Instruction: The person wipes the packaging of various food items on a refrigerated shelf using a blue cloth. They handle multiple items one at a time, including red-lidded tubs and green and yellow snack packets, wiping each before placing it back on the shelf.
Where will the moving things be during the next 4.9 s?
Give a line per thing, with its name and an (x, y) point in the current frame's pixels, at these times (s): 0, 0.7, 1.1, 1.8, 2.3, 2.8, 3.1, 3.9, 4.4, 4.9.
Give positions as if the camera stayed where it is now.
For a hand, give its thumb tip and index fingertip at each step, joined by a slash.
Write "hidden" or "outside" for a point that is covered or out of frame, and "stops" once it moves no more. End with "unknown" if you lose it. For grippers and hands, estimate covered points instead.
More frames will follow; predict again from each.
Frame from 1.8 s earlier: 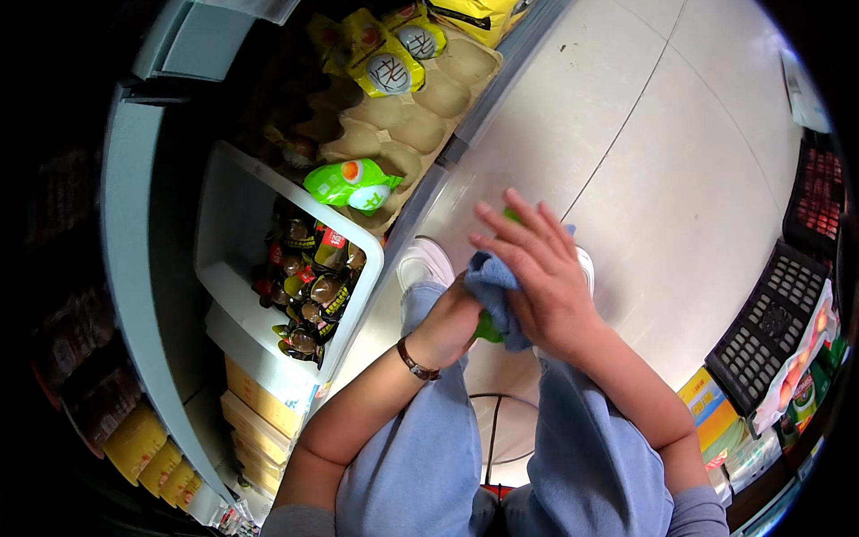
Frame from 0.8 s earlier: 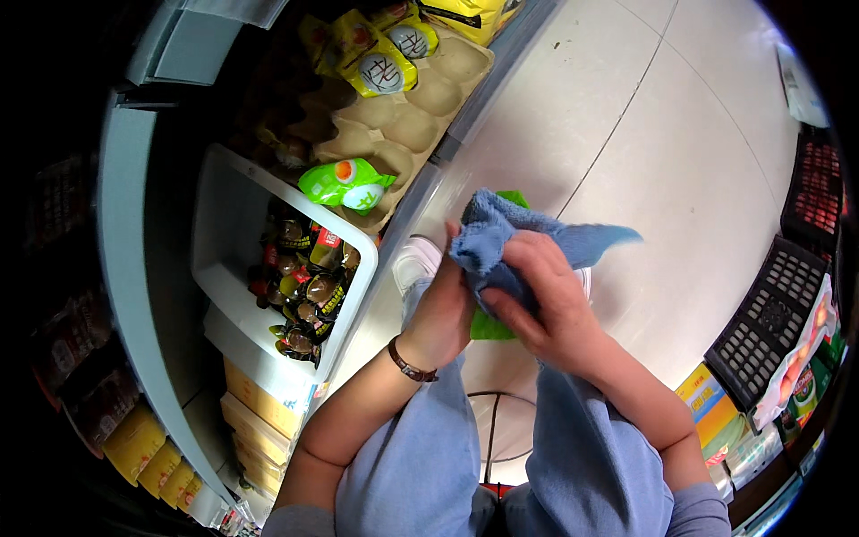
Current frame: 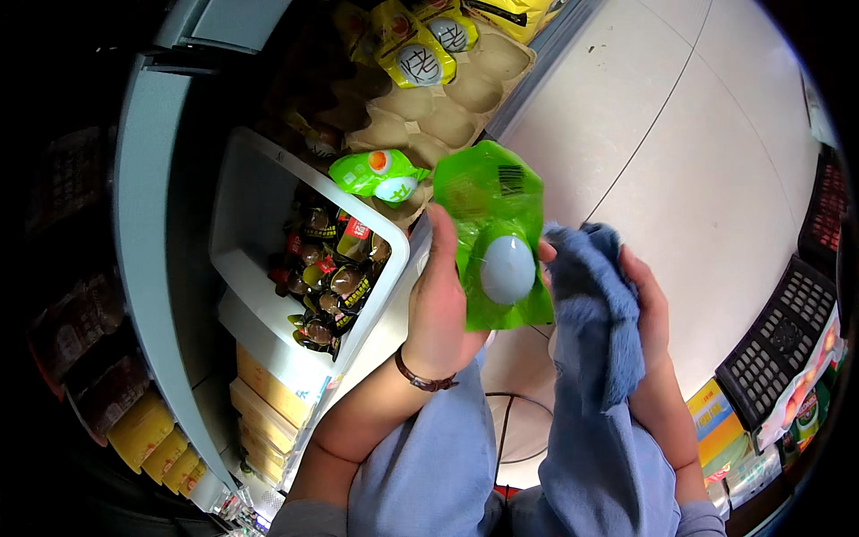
blue cloth: (593, 302) (567, 313) (574, 311) (564, 229) (581, 218) (585, 259) (571, 285) (561, 263) (564, 269) (635, 266)
green egg packet: (494, 239) (516, 261) (528, 262) (509, 248) (556, 234) (537, 235) (518, 242) (440, 112) (413, 101) (413, 101)
yellow egg packet: (315, 134) (315, 134) (315, 134) (315, 134) (315, 134) (315, 134) (315, 134) (315, 134) (312, 136) (347, 145)
left hand: (420, 203)/(519, 201) (479, 241)/(501, 171) (488, 248)/(504, 169) (463, 234)/(514, 210) (539, 260)/(530, 196) (544, 263)/(511, 210) (487, 214)/(473, 183) (455, 131)/(436, 87) (286, 137)/(293, 107) (324, 152)/(313, 143)
right hand: (624, 246)/(584, 229) (539, 303)/(548, 250) (542, 309)/(553, 252) (538, 311)/(535, 233) (563, 294)/(582, 222) (557, 270)/(568, 260) (542, 277)/(555, 274) (560, 268)/(564, 258) (592, 243)/(562, 245) (704, 249)/(646, 209)

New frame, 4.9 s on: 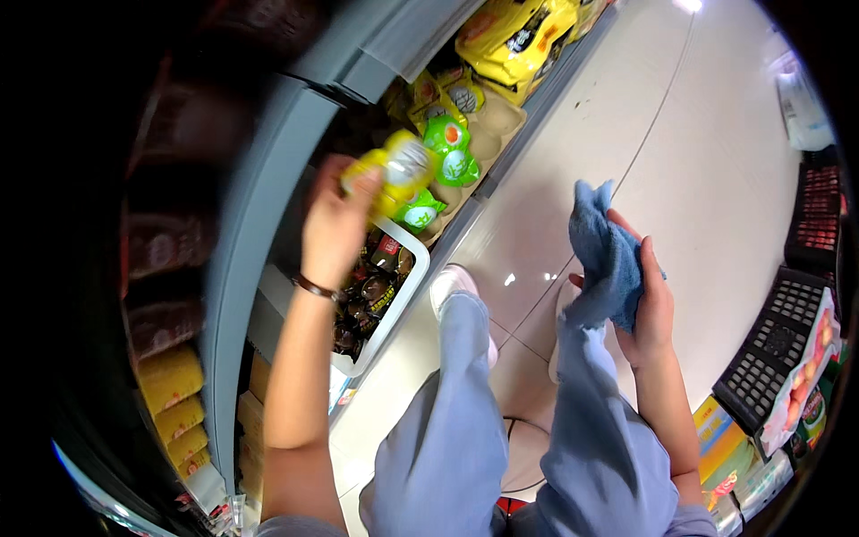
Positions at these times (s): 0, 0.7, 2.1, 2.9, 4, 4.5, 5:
blue cloth: (603, 258) (655, 433) outside hidden (699, 505) outside (672, 476)
yellow egg packet: (392, 172) (698, 455) (556, 524) (557, 531) outside outside (653, 479)
left hand: (377, 173)/(367, 168) (673, 518)/(713, 419) outside/(510, 437) outside/(692, 436) (192, 515)/(479, 421) (217, 529)/(419, 410) outside/(698, 511)
right hand: (654, 235)/(608, 216) (760, 352)/(710, 326) outside/(621, 516) unknown

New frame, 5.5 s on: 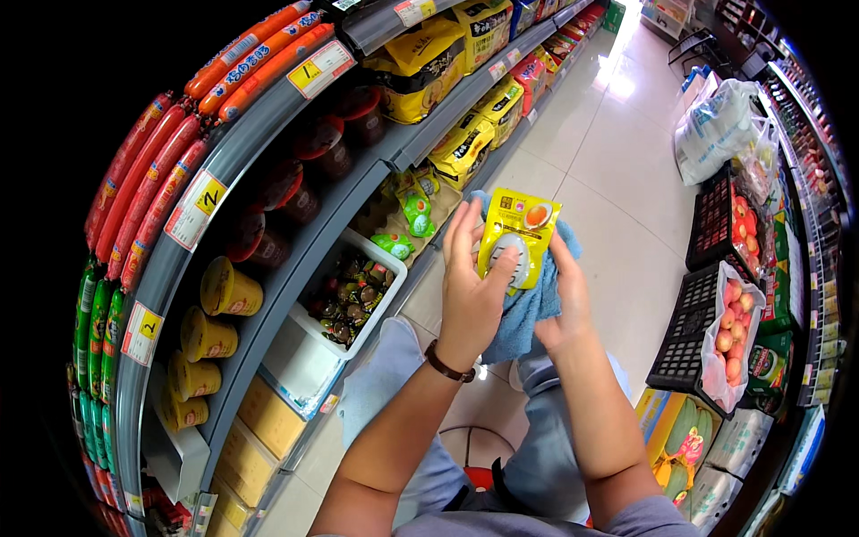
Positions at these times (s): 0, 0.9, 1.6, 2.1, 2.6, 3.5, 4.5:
blue cloth: (534, 298) (531, 234) (516, 285) (525, 289) (521, 289) (519, 291) (499, 278)
green egg packet: (416, 209) (416, 209) (419, 218) (419, 218) (413, 228) (408, 210) (408, 210)
green egg packet: (392, 244) (392, 244) (392, 244) (392, 244) (395, 244) (401, 244) (399, 206)
yellow egg packet: (517, 239) (488, 242) (510, 275) (508, 281) (503, 283) (497, 286) (468, 285)
left hand: (513, 250)/(483, 207) (488, 220)/(490, 213) (414, 219)/(406, 212) (407, 230)/(399, 229) (403, 243)/(391, 227) (399, 267)/(383, 255) (467, 272)/(462, 270)
right hand: (557, 228)/(518, 225) (500, 222)/(522, 247) (520, 263)/(515, 267) (520, 272)/(515, 276) (515, 273)/(510, 277) (510, 276)/(506, 279) (489, 283)/(495, 284)

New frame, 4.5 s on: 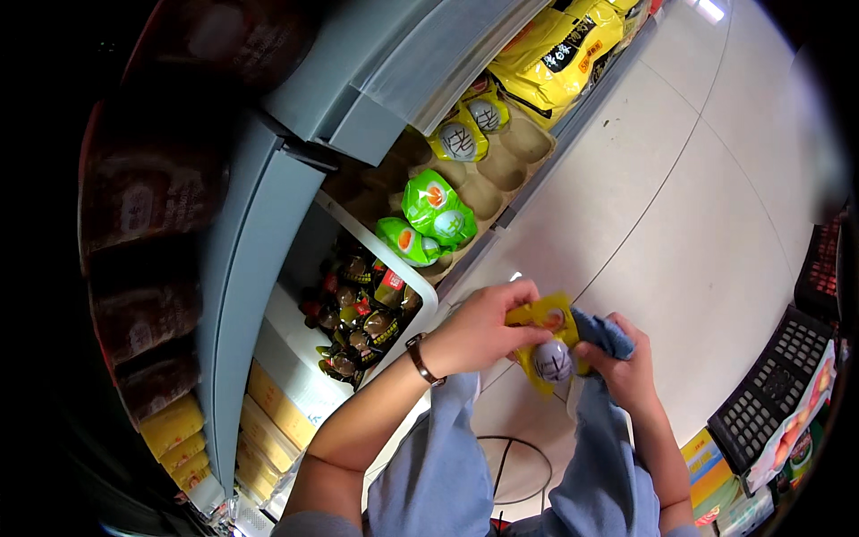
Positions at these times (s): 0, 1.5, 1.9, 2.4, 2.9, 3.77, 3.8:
blue cloth: (601, 336) (611, 315) (646, 247) (540, 146) (581, 180) (589, 171) (579, 137)
yellow egg packet: (546, 342) (517, 132) (441, 164) (449, 231) (439, 231) (509, 257) (515, 269)
left hand: (549, 328)/(541, 311) (493, 135)/(460, 118) (420, 167)/(414, 162) (422, 247)/(423, 248) (415, 246)/(417, 246) (496, 248)/(483, 228) (508, 258)/(493, 229)
right hand: (582, 343)/(592, 341) (629, 307)/(608, 302) (643, 239)/(650, 225) (521, 173)/(525, 169) (616, 185)/(618, 182) (590, 174)/(589, 145) (578, 171)/(573, 141)

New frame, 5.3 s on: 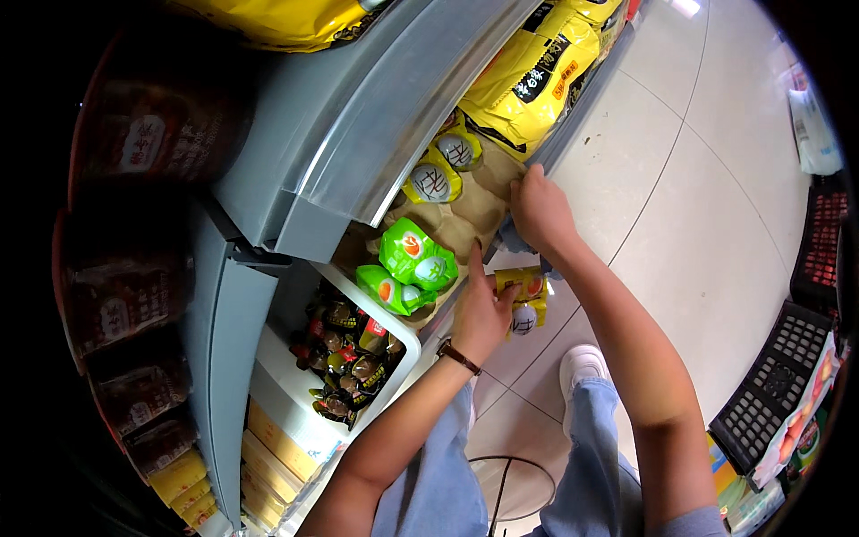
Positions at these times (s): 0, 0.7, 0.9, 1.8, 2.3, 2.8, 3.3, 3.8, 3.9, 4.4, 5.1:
blue cloth: (521, 239) (596, 351) (587, 359) (597, 325) (525, 302) (602, 317) (541, 322) (552, 289) (551, 301) (571, 304) (574, 350)
yellow egg packet: (521, 299) (451, 166) (480, 161) stops
yellow egg packet: (429, 177) hidden hidden (397, 163) (531, 256) (502, 300) (547, 387) (534, 359) (537, 359) (552, 360) (501, 306)
left hand: (512, 291)/(471, 246) (438, 185)/(413, 157) (463, 176)/(444, 150) (375, 167)/(369, 164) (501, 318)/(506, 283) (473, 308)/(482, 290) (545, 361)/(557, 341) (524, 344)/(535, 332) (530, 344)/(540, 333) (541, 348)/(552, 340) (480, 303)/(486, 274)
right hand: (515, 184)/(532, 187) (601, 307)/(595, 304) (597, 315)/(589, 311) (635, 320)/(611, 312) (539, 353)/(532, 311) (592, 360)/(587, 329) (549, 334)/(536, 299) (561, 362)/(551, 319) (566, 361)/(557, 319) (574, 337)/(568, 299) (605, 331)/(587, 315)

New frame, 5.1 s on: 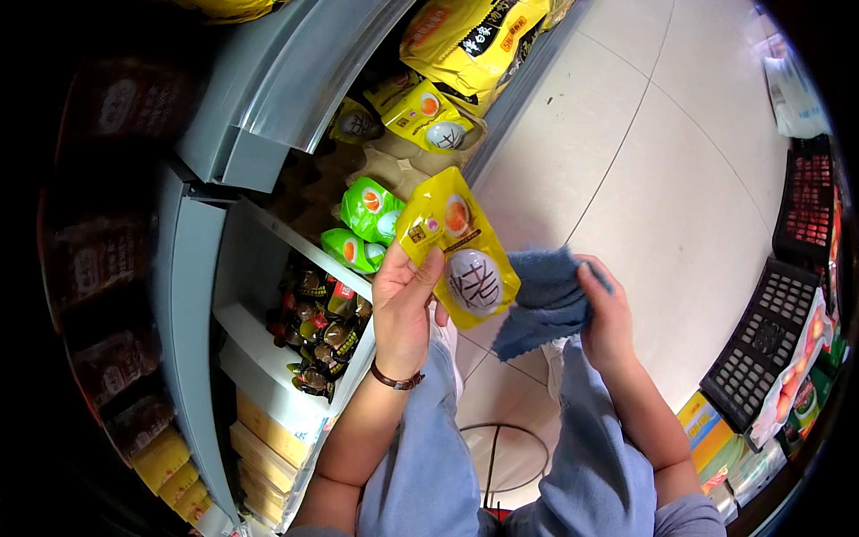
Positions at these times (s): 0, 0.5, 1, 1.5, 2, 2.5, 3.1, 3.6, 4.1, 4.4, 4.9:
blue cloth: (544, 298) (492, 296) (526, 283) (444, 320) (482, 244) (551, 258) (540, 308) (532, 312) (530, 310) (533, 307) (537, 290)
yellow egg packet: (456, 250) (417, 233) (494, 253) (423, 264) (485, 317) (528, 317) (501, 261) (391, 176) (396, 174) (401, 172) (388, 186)
left hand: (435, 249)/(441, 223) (393, 234)/(392, 214) (461, 249)/(459, 215) (370, 232)/(429, 201) (458, 254)/(504, 241) (544, 301)/(559, 309) (498, 274)/(497, 240) (394, 191)/(380, 184) (381, 182)/(365, 177) (388, 184)/(374, 176) (454, 249)/(428, 215)
right hand: (573, 276)/(553, 261) (509, 339)/(482, 297) (513, 305)/(507, 259) (494, 368)/(451, 352) (481, 289)/(470, 239) (537, 250)/(549, 237) (504, 315)/(509, 255) (528, 271)/(531, 275) (528, 273)/(530, 276) (530, 270)/(532, 272) (562, 251)/(515, 245)

